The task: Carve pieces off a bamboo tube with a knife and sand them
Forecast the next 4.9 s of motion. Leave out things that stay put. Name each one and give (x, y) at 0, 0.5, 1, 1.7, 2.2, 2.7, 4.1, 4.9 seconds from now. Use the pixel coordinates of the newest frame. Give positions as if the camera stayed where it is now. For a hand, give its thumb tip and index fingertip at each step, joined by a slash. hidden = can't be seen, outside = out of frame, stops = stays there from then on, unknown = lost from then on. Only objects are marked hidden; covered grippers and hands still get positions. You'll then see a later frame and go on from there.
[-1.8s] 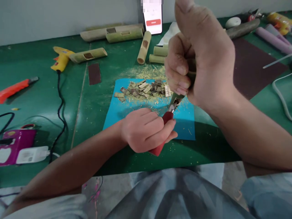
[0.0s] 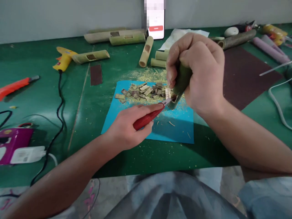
red-handled carving knife: (151, 116) (151, 115) (152, 113) (150, 112) (152, 112) (151, 122) (157, 111) (157, 112)
green bamboo tube with a rectangular slot: (181, 84) (181, 87) (181, 86) (181, 85) (180, 85) (182, 82) (185, 90) (184, 91)
left hand: (152, 121)/(161, 107) (153, 119)/(160, 107) (154, 117)/(161, 106) (152, 117)/(160, 105) (153, 115)/(159, 104) (153, 124)/(161, 110) (158, 116)/(164, 104) (157, 117)/(164, 106)
right hand: (178, 48)/(183, 66) (174, 63)/(187, 83) (178, 40)/(187, 79) (177, 44)/(188, 77) (179, 42)/(189, 75) (183, 34)/(192, 75) (195, 48)/(199, 56) (194, 52)/(198, 59)

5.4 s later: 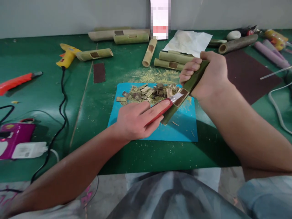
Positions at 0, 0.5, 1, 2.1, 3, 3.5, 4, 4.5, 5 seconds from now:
green bamboo tube with a rectangular slot: (186, 92) (185, 92) (187, 89) (186, 100) (200, 80) (199, 82) (188, 92) (195, 85) (204, 80)
right hand: (199, 53)/(203, 61) (201, 54)/(204, 62) (201, 53)/(206, 61) (190, 48)/(198, 65) (243, 16)/(229, 49) (228, 27)/(233, 49) (201, 53)/(205, 62) (219, 39)/(222, 52) (255, 3)/(236, 51)

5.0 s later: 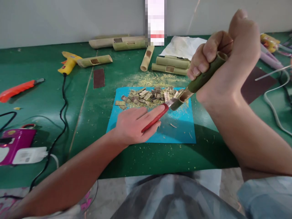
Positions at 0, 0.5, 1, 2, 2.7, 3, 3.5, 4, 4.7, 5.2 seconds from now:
red-handled carving knife: (157, 117) (158, 116) (157, 115) (160, 115) (158, 119) (160, 119) (159, 118) (162, 116) (162, 115) (161, 113)
green bamboo tube with a rectangular slot: (196, 84) (196, 87) (196, 85) (180, 100) (198, 85) (199, 84) (202, 83) (192, 89) (185, 96) (181, 101)
right hand: (237, 14)/(222, 58) (239, 17)/(217, 70) (224, 24)/(222, 61) (189, 60)/(195, 70) (232, 11)/(218, 59) unknown

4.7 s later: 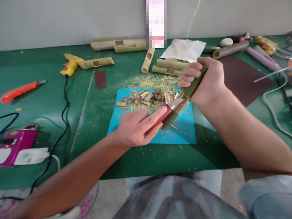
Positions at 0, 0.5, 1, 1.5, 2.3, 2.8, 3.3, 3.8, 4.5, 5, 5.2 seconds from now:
red-handled carving knife: (162, 116) (162, 114) (160, 117) (160, 120) (161, 117) (161, 115) (154, 118) (146, 99) (151, 105) (154, 106) (156, 107)
green bamboo tube with a rectangular slot: (185, 97) (182, 102) (185, 98) (195, 87) (192, 89) (182, 105) (185, 102) (182, 97) (172, 109) (174, 111) (178, 113)
left hand: (158, 122)/(165, 109) (157, 120)/(166, 109) (157, 122)/(163, 110) (158, 125)/(164, 112) (157, 122)/(164, 110) (155, 122)/(163, 112) (152, 124)/(160, 108) (150, 110)/(157, 104) (156, 112)/(159, 111) (159, 114)/(162, 115) (159, 116)/(163, 117)
right hand: (195, 62)/(201, 70) (190, 62)/(196, 72) (197, 57)/(201, 66) (217, 32)/(219, 56) (211, 44)/(215, 60) (191, 58)/(197, 71) (192, 45)/(200, 69) (231, 28)/(202, 72) (230, 47)/(188, 97) (250, 44)/(188, 101) (242, 41)/(189, 112)

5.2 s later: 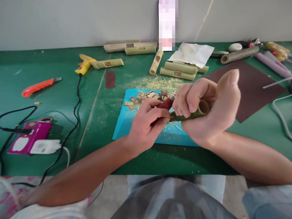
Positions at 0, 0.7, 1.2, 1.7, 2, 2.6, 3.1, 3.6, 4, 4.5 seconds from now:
red-handled carving knife: (163, 108) (145, 97) (153, 103) (140, 91) (134, 87) (147, 103) (160, 113) (163, 115) (160, 115) (159, 116)
green bamboo tube with a rectangular slot: (186, 114) (194, 99) (187, 94) (157, 99) (154, 98) (172, 85) (184, 97) (182, 100) (182, 102) (181, 106)
left hand: (166, 116)/(170, 117) (150, 97)/(153, 103) (163, 113)/(162, 104) (142, 95)/(143, 94) (137, 92)/(139, 88) (148, 107)/(151, 92) (158, 118)/(164, 105) (158, 116)/(169, 109) (161, 120)/(168, 107) (161, 117)/(167, 109)
right hand: (253, 49)/(198, 114) (257, 39)/(232, 81) (219, 59)/(217, 70) (161, 111)/(169, 103) (163, 109)/(168, 108) (180, 100)/(184, 98) (189, 110)/(186, 102) (188, 112)/(185, 103) (188, 114)/(184, 101) (189, 116)/(182, 107)

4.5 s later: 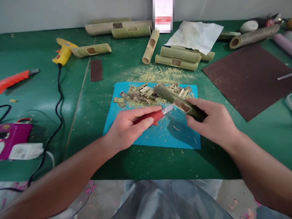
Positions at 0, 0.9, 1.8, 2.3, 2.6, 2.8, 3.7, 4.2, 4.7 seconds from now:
red-handled carving knife: (153, 117) (162, 122) (164, 118) (168, 116) (167, 117) (170, 119) (169, 120) (165, 112) (172, 125)
green bamboo tube with a rectangular slot: (180, 103) (181, 92) (183, 96) (184, 93) (185, 92) (185, 91) (189, 91) stops
left hand: (154, 119)/(162, 108) (162, 129)/(171, 113) (166, 123)/(173, 105) (166, 121)/(176, 105) (166, 121)/(175, 104) (168, 127)/(178, 106) (170, 127)/(179, 103) (167, 120)/(173, 98) (169, 126)/(178, 103)
right hand: (189, 116)/(181, 105) (184, 113)/(185, 95) (182, 111)/(181, 93) (185, 108)/(181, 94) (185, 109)/(182, 92) (185, 110)/(185, 91) (185, 110)/(187, 89) (184, 111)/(185, 89) (188, 111)/(188, 87)

